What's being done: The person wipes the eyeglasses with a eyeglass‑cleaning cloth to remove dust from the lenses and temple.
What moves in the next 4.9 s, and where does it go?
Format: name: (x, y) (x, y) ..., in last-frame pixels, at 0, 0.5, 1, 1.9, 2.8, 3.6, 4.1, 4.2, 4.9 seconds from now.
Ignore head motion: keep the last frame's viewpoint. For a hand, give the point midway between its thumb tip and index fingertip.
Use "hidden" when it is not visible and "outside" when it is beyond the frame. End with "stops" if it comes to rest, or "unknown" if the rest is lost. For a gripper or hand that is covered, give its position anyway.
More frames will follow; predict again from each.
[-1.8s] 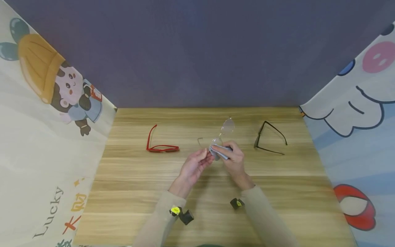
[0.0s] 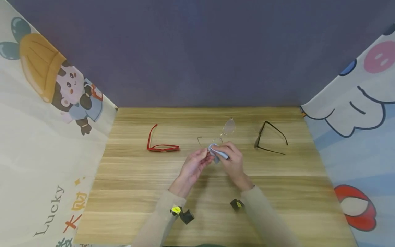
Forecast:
thin gold wire-frame eyeglasses: (220, 137) (220, 138) (219, 138) (219, 139) (219, 144) (218, 145) stops
light blue cleaning cloth: (217, 153) (220, 149) (221, 149) (218, 152) (235, 139) (231, 141) (225, 146) (223, 148) (233, 142)
left hand: (212, 151) (212, 153) (211, 152) (211, 154) (209, 158) (210, 160) stops
right hand: (216, 150) (218, 146) (220, 146) (218, 149) (236, 133) (232, 135) (225, 143) (223, 145) (234, 135)

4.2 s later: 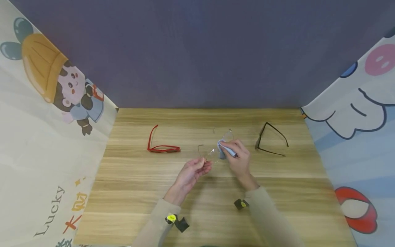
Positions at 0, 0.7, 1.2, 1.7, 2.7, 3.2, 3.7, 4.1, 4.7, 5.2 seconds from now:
light blue cleaning cloth: (224, 149) (234, 143) (227, 146) (228, 145) (229, 147) (230, 146) (230, 151) (231, 150) (234, 143) (228, 147)
right hand: (224, 146) (235, 136) (227, 142) (229, 141) (230, 142) (231, 141) (231, 146) (232, 144) (234, 138) (229, 143)

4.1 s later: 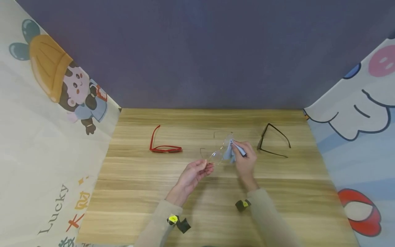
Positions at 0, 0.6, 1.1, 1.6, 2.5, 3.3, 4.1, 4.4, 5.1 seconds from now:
thin gold wire-frame eyeglasses: (220, 149) (220, 148) (220, 150) (219, 151) (214, 147) (217, 154) (216, 161) stops
light blue cleaning cloth: (233, 150) (236, 143) (230, 147) (235, 146) (216, 158) (207, 166) (204, 168) (207, 167) (206, 165)
left hand: (212, 164) (212, 163) (211, 163) (208, 163) (205, 162) (201, 161) (199, 161) (200, 161) (198, 158)
right hand: (234, 145) (236, 138) (231, 143) (237, 141) (214, 154) (203, 160) (202, 161) (204, 159) (204, 156)

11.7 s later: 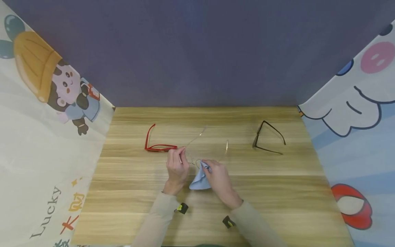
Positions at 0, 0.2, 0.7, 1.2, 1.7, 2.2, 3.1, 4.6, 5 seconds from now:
light blue cleaning cloth: (201, 177) (201, 179) (200, 178) (200, 178) (202, 180) (199, 178) (200, 181) (206, 180) (206, 169)

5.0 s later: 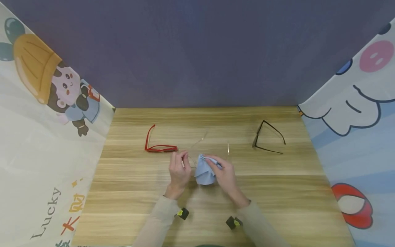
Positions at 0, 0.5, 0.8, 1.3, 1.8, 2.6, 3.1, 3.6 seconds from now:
thin gold wire-frame eyeglasses: (199, 163) (204, 165) (204, 167) stops
light blue cleaning cloth: (206, 169) (197, 159) (198, 158) (210, 148) (206, 156) (208, 149) (214, 148) (197, 162)
right hand: (206, 159) (198, 156) (200, 152) (212, 137) (204, 146) (209, 139) (213, 137) (195, 155)

